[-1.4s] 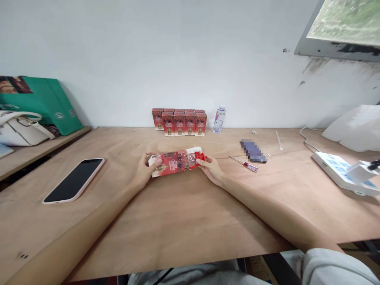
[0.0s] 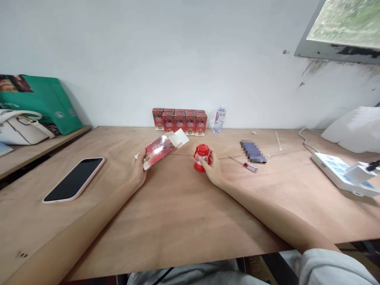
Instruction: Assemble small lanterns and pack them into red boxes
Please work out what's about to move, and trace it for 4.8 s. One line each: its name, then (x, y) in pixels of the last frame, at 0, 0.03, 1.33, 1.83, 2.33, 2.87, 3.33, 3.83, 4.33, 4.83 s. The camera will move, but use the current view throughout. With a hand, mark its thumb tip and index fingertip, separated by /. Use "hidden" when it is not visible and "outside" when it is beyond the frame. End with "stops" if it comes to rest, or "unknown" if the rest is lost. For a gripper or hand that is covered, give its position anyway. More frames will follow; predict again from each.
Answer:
red printed cardboard box: (160, 150) (160, 150) (159, 147) (164, 153) (170, 163) (169, 163) (168, 163) (174, 159) stops
small red lantern: (202, 158) (202, 158) (203, 158) (204, 157) (211, 158) stops
left hand: (146, 149)/(147, 151) (146, 149)/(148, 151) (141, 148)/(149, 150) (148, 153)/(149, 156) (157, 158)/(157, 155) (157, 158)/(157, 155) (154, 153)/(149, 156) (165, 163)/(154, 159) (171, 175)/(159, 164) (172, 172)/(169, 158)
right hand: (200, 158)/(203, 148) (199, 159)/(202, 149) (200, 160)/(206, 149) (195, 173)/(193, 163) (193, 175)/(183, 165) (190, 176)/(181, 166) (188, 178)/(179, 172) (189, 176)/(185, 166) (189, 177)/(187, 166) (189, 180)/(186, 159)

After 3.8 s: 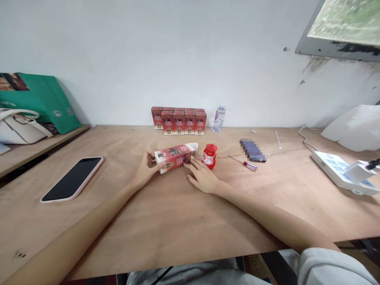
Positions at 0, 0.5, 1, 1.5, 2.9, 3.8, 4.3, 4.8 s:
left hand: (164, 163)/(153, 158) (170, 174)/(158, 164) (171, 171)/(168, 157) (171, 172)/(172, 162) (172, 169)/(170, 168) (173, 170)/(171, 165) (172, 169)/(169, 166) (174, 171)/(171, 163)
right hand: (188, 175)/(184, 165) (189, 176)/(186, 165) (188, 180)/(185, 158) (187, 181)/(179, 163) (183, 186)/(185, 177) (189, 178)/(179, 174) (188, 180)/(179, 175) (187, 180)/(180, 170)

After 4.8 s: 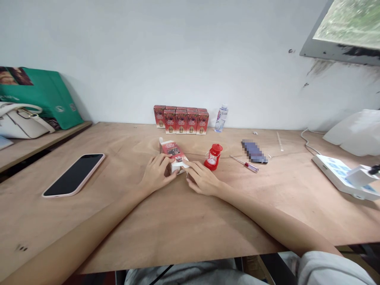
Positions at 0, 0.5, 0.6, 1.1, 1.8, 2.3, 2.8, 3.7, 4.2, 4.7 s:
red printed cardboard box: (174, 156) (173, 156) (173, 156) (173, 155) (172, 156) (174, 156) (174, 158) (172, 163) (166, 159) (168, 162)
left hand: (176, 169)/(173, 162) (175, 167)/(170, 162) (175, 168)/(171, 162) (176, 168)/(172, 161) (175, 168)/(170, 162) (175, 169)/(173, 161) (172, 169)/(174, 162) (154, 153)/(152, 145) (158, 150)/(172, 155) (167, 156)/(165, 154)
right hand: (188, 179)/(181, 169) (188, 184)/(179, 172) (188, 184)/(179, 172) (189, 184)/(179, 171) (189, 185)/(178, 173) (188, 184)/(176, 172) (189, 182)/(177, 168) (192, 181)/(183, 167) (191, 186)/(175, 181) (194, 184)/(187, 183)

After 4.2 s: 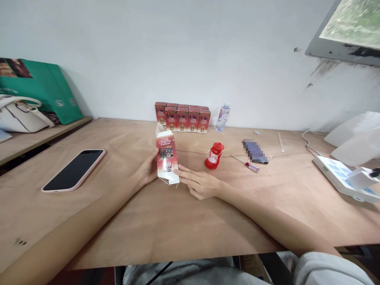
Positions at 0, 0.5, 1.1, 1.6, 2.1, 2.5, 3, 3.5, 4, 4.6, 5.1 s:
red printed cardboard box: (167, 157) (170, 159) (172, 173) (176, 162) (184, 136) (125, 117) (116, 136) (120, 134) (112, 135) stops
small red lantern: (214, 156) (214, 156) (214, 156) (214, 156) (214, 156) (214, 156) (215, 155) (215, 154) (202, 151) (190, 163) (193, 160)
left hand: (159, 147)/(173, 153) (168, 153)/(166, 152) (173, 162)/(179, 155) (171, 168)/(174, 164) (165, 152)/(164, 154) (120, 139)/(124, 141) (109, 141)/(107, 140) (132, 146)/(125, 146) (147, 151)/(147, 144) (183, 171)/(179, 169) (174, 159)/(170, 166)
right hand: (192, 184)/(175, 179) (194, 182)/(188, 181) (196, 171)/(188, 160) (197, 168)/(195, 166) (202, 161)/(200, 159) (198, 169)/(197, 163) (208, 161)/(213, 149) (210, 159)/(217, 147) (200, 159)/(205, 153) (189, 171)/(193, 157) (196, 160)/(201, 157)

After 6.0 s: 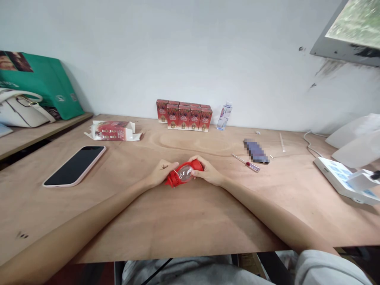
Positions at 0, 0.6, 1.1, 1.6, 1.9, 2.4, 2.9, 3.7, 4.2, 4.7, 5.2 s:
small red lantern: (185, 173) (189, 165) (185, 170) (191, 162) (195, 158) (199, 155) (195, 155) (179, 167) stops
thin wire lantern handle: (173, 170) (169, 162) (166, 171) (173, 168) (174, 161) (167, 154) (171, 154) hidden hidden hidden hidden
left hand: (179, 163)/(165, 175) (173, 156)/(159, 166) (176, 158)/(165, 169) (175, 157)/(164, 168) (171, 153)/(166, 163) (162, 150)/(165, 148) (172, 161)/(174, 149) (179, 169)/(177, 160) (176, 167)/(176, 157) stops
right hand: (191, 172)/(191, 164) (195, 161)/(196, 157) (192, 163)/(193, 162) (199, 156)/(200, 159) (202, 155)/(205, 156) (203, 156)/(209, 157) (201, 157)/(205, 156) (191, 168)/(194, 165) (189, 167)/(191, 166) stops

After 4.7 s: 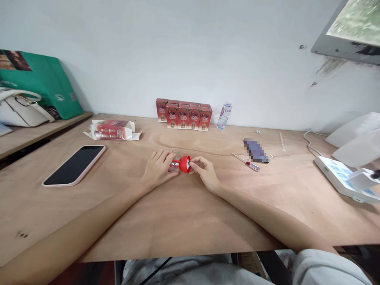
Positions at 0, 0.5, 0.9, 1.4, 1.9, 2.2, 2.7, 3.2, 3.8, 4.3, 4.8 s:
small red lantern: (178, 165) (178, 165) (178, 165) (178, 164) (178, 163) (179, 164) (180, 165) (181, 165) (181, 167) (179, 166) (163, 148)
left hand: (176, 166)/(175, 157) (175, 166)/(176, 158) (176, 166)/(176, 158) (176, 166)/(176, 157) (175, 166)/(175, 156) (174, 164)/(176, 156) (176, 166)/(178, 156) (179, 169)/(180, 158) (179, 171)/(181, 161) (179, 169)/(179, 159) (168, 151)/(160, 143)
right hand: (190, 163)/(191, 164) (189, 163)/(192, 165) (190, 163)/(190, 166) (189, 165)/(190, 166) (188, 166)/(190, 170) (187, 168)/(190, 171) (190, 168)/(193, 170) (191, 170)/(194, 172) (192, 172)/(195, 173) (194, 168)/(198, 170) (185, 157)/(185, 159)

